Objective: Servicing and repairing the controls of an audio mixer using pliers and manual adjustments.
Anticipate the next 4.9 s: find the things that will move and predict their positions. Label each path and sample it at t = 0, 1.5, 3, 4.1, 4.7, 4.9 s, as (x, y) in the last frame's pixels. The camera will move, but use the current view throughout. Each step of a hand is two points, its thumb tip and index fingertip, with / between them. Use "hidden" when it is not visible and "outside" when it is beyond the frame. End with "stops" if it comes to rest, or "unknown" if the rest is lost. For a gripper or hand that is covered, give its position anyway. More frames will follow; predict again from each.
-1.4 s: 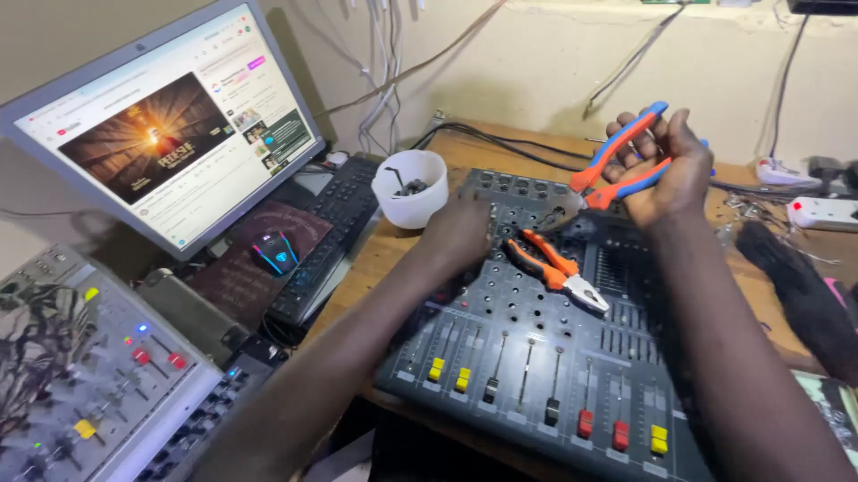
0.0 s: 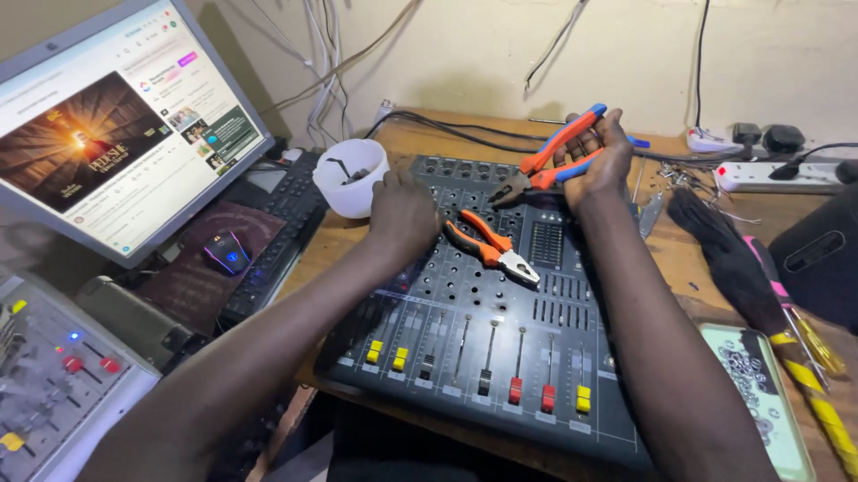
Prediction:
large orange and blue pliers: (550, 165) (420, 145) (402, 151) (395, 148) (397, 152) (386, 149)
left hand: (436, 213)/(415, 197) (413, 156)/(422, 148) (401, 175)/(396, 196) (412, 181)/(395, 165) (408, 175)/(402, 156) (420, 165)/(387, 162)
right hand: (616, 109)/(588, 115) (401, 68)/(397, 64) (376, 77)/(384, 68) (349, 59)/(382, 61) (380, 30)/(370, 72) (348, 54)/(366, 86)

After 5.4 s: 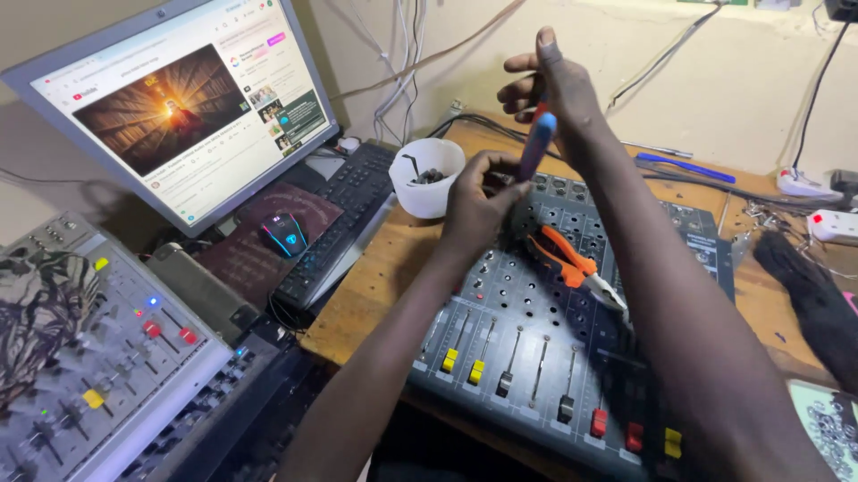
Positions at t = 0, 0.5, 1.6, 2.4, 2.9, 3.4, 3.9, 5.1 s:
large orange and blue pliers: (531, 158) (612, 133) (661, 124) (737, 142) (751, 186) (522, 191) (514, 196) (503, 198)
left hand: (530, 185)/(521, 167) (501, 216)/(512, 206) (504, 241)/(511, 206) (847, 348)/outside (746, 370)/(821, 342) (490, 259)/(500, 257) (501, 202)/(505, 194) (492, 191)/(508, 176)
right hand: (548, 33)/(507, 69) (671, 13)/(662, 25) outside/(747, 20) outside (826, 67)/(855, 98) (559, 73)/(542, 94) (562, 88)/(550, 110) (514, 106)/(511, 114)

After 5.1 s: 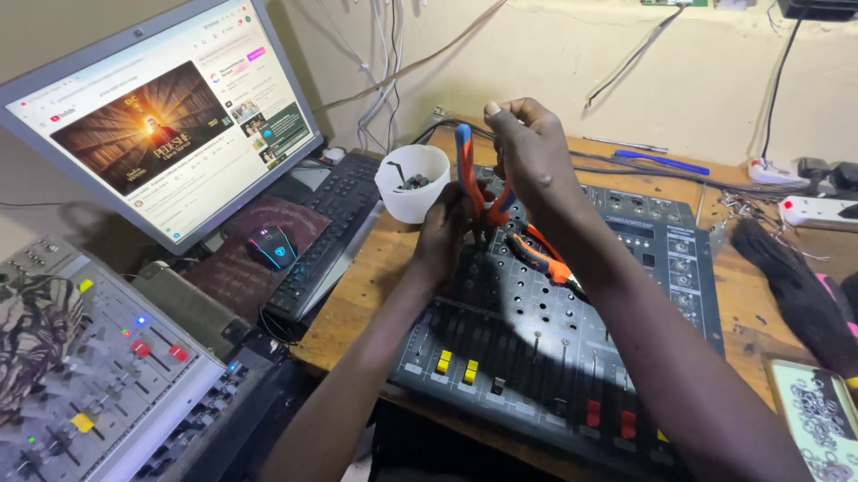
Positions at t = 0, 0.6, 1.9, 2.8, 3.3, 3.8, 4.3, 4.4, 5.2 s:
large orange and blue pliers: (483, 201) (499, 207) (505, 197) (492, 186) (505, 193) (493, 189) (480, 186) (481, 188) (487, 189)
left hand: (471, 195)/(487, 180) (494, 225)/(497, 198) (489, 226)/(501, 197) (519, 210)/(480, 151) (507, 229)/(492, 169) (519, 199)/(495, 182) (507, 196)/(500, 192) (509, 200)/(503, 192) (481, 220)/(476, 198)
right hand: (487, 112)/(485, 120) (486, 95)/(475, 111) (502, 90)/(482, 75) (469, 144)/(479, 96) (497, 82)/(460, 101) (475, 121)/(478, 105) (451, 125)/(457, 133) (451, 129)/(457, 129) (496, 85)/(492, 85)

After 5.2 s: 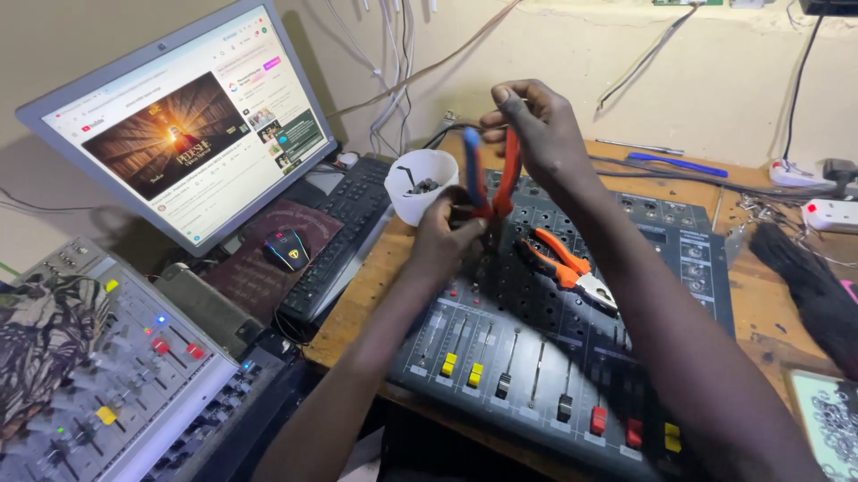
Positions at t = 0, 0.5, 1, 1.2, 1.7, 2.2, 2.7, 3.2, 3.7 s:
large orange and blue pliers: (492, 194) (494, 204) (488, 189) (486, 194) (500, 185) (525, 184) (537, 162) (555, 147) (679, 83)
left hand: (486, 225)/(482, 203) (520, 227)/(499, 193) (509, 227)/(471, 158) (507, 212)/(485, 191) (470, 221)/(467, 210) (494, 253)/(489, 239) (537, 190)/(535, 181) (517, 194)/(515, 207) (501, 245)/(487, 241)
right hand: (498, 91)/(496, 92) (456, 112)/(455, 125) (489, 139)/(460, 111) (481, 113)/(470, 93) (501, 116)/(490, 114) (557, 108)/(568, 90) (595, 37)/(600, 47) (580, 83)/(547, 80) outside

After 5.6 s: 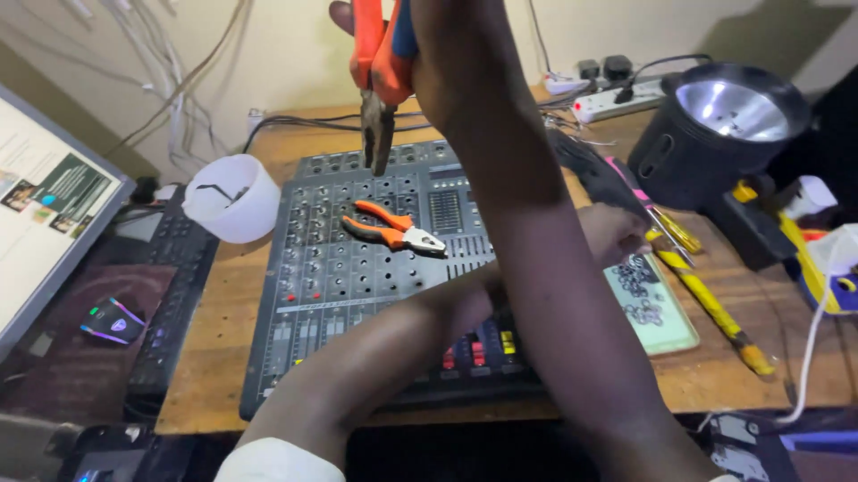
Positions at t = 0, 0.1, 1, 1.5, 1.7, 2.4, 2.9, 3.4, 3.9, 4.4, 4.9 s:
large orange and blue pliers: hidden hidden (258, 183) (265, 219) (262, 216) (244, 219) (258, 219) (249, 215) (248, 222) stops
left hand: (527, 208)/(531, 213) (533, 216)/(540, 221) (295, 290)/(314, 275) (246, 228)/(260, 206) (253, 225)/(271, 224) (237, 232)/(266, 214) (263, 230)/(265, 220) (249, 225)/(264, 209) (255, 243)/(252, 234) (253, 232)/(268, 212) (246, 236)/(267, 228)

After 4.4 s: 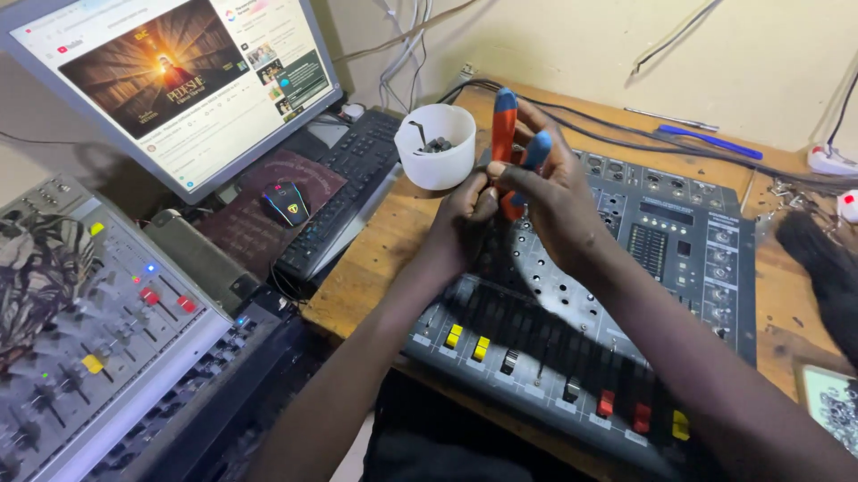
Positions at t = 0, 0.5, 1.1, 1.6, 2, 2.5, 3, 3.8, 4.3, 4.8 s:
large orange and blue pliers: (511, 174) (511, 180) (514, 172) (518, 181) (513, 180) (527, 193) (561, 183) (606, 183) (707, 208) (679, 239)
small orange and black pliers: (580, 249) (580, 249) (580, 249) (580, 249) (580, 249) (580, 249) (580, 249) (580, 249) (597, 249) (534, 197)
left hand: (497, 190)/(513, 177) (496, 193)/(508, 192) (488, 182)/(505, 174) (496, 186)/(513, 185) (490, 187)/(512, 175) (504, 198)/(517, 172) (499, 204)/(514, 177) (569, 208)/(565, 224) (569, 244)/(591, 233) (541, 188)/(548, 167)
right hand: (492, 173)/(511, 99) (515, 151)/(491, 94) (507, 123)/(484, 87) (515, 151)/(493, 116) (513, 144)/(493, 111) (542, 175)/(535, 110) (616, 145)/(608, 116) (688, 88)/(663, 106) (804, 186)/(804, 192) (720, 248)/(733, 244)

